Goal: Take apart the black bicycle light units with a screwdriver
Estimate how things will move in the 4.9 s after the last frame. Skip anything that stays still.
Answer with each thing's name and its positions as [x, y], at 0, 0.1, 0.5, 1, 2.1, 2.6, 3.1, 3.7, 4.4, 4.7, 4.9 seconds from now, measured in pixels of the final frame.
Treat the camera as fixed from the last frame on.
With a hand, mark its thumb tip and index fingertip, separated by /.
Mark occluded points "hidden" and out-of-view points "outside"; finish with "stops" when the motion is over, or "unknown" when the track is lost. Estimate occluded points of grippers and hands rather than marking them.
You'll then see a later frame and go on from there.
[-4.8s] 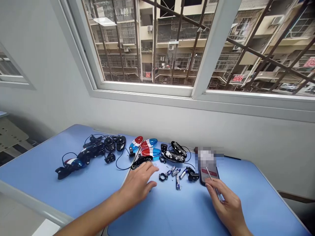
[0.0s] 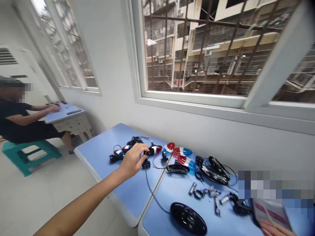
screwdriver with clear and red handle: hidden [256, 220] [255, 226] [259, 228] [226, 201] [270, 212] [248, 213] [245, 218] [242, 213] [239, 211] [242, 208]
black bicycle light with red-white-blue cover and wired switch: [188, 218] [186, 218] [200, 231] [205, 231] [208, 202] [204, 213] [203, 210] stops
left hand: [145, 155]/[149, 154] [154, 166]/[159, 166] [168, 186]/[178, 187] [192, 230]/[211, 233] [207, 210]/[208, 195] [202, 223]/[207, 207] [199, 217]/[203, 204] stops

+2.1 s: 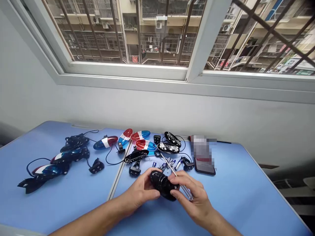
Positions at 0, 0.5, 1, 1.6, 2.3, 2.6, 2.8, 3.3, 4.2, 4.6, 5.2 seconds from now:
screwdriver with clear and red handle: [177, 177] [206, 172] [192, 179] [191, 181] [188, 179] [187, 179] [188, 175] [189, 177] [186, 176] stops
left hand: [163, 194]/[164, 175] [162, 202]/[165, 183] [159, 198]/[162, 183] [159, 197]/[162, 182] [160, 197]/[163, 181] stops
right hand: [174, 188]/[171, 183] [205, 173]/[196, 172] [191, 175]/[193, 185] [188, 179]/[189, 190] [189, 177]/[184, 177] [186, 176]/[184, 180] [190, 172]/[190, 156] [190, 173]/[189, 161] [191, 175]/[186, 162] [190, 177]/[187, 166] [193, 176]/[190, 168]

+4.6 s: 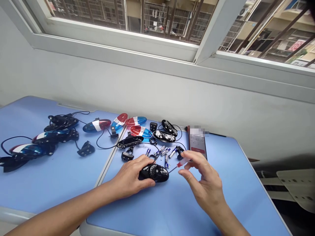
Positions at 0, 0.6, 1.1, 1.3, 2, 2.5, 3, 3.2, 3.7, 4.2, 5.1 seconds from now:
right hand: [185, 166]/[184, 155] [189, 165]/[187, 158] [187, 163]/[191, 157] [186, 163]/[187, 157] [181, 168]/[183, 160] [186, 164]/[187, 150] [183, 166]/[184, 155] [186, 164]/[185, 151] [183, 165]/[185, 152] [187, 162]/[187, 149] [183, 164]/[185, 153]

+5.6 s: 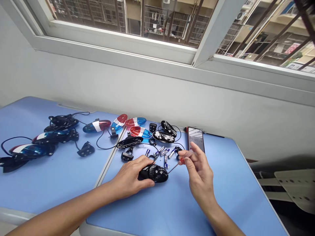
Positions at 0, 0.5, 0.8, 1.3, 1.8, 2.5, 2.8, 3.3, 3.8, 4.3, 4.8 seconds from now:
left hand: [151, 181]/[155, 166] [151, 181]/[155, 167] [151, 181]/[155, 167] [150, 181]/[155, 167] [151, 181]/[155, 166] [151, 181]/[155, 166] [151, 181]/[155, 166] [150, 181]/[155, 166] [150, 181]/[155, 166] [150, 181]/[155, 167] [146, 171]/[158, 171]
right hand: [187, 157]/[190, 143] [185, 152]/[186, 143] [188, 151]/[189, 142] [186, 160]/[187, 147] [185, 162]/[185, 151] [188, 161]/[186, 150] [186, 162]/[182, 152] [184, 161]/[183, 146] [181, 163]/[181, 154] [182, 160]/[183, 147] [183, 160]/[181, 148]

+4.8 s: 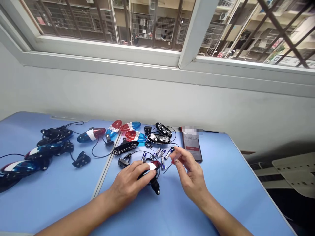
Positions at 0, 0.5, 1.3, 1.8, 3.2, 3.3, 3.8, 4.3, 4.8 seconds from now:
screwdriver with clear and red handle: [172, 163] [179, 157] [188, 154] [178, 163] [149, 160] [149, 161] [153, 166] [151, 165] [167, 172]
black bicycle light with red-white-blue cover and wired switch: [149, 170] [149, 170] [147, 172] [150, 176] [152, 175] stops
left hand: [143, 175]/[155, 173] [146, 177]/[156, 181] [147, 176]/[148, 164] [149, 184]/[152, 169] [153, 187]/[154, 170] [153, 187]/[154, 169] [154, 186]/[154, 169] [154, 185]/[153, 172] [154, 187]/[152, 173]
right hand: [177, 160]/[174, 148] [180, 159]/[181, 159] [192, 150]/[193, 147] [182, 160]/[181, 157] [153, 156]/[159, 161] [151, 156]/[159, 160] [170, 149]/[163, 165] [147, 153]/[154, 164] [159, 173]/[166, 177]

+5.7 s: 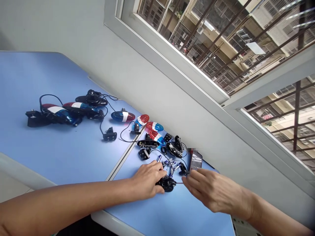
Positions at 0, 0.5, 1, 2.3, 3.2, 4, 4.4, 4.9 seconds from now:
screwdriver with clear and red handle: [186, 184] [188, 183] [185, 183] [199, 198] [193, 190] [190, 190] stops
right hand: [192, 185]/[186, 192] [195, 182]/[192, 191] [191, 187]/[189, 192] [200, 191]/[204, 204] [195, 186]/[193, 194] [192, 188]/[193, 194] [192, 187]/[188, 193] [194, 185]/[191, 193]

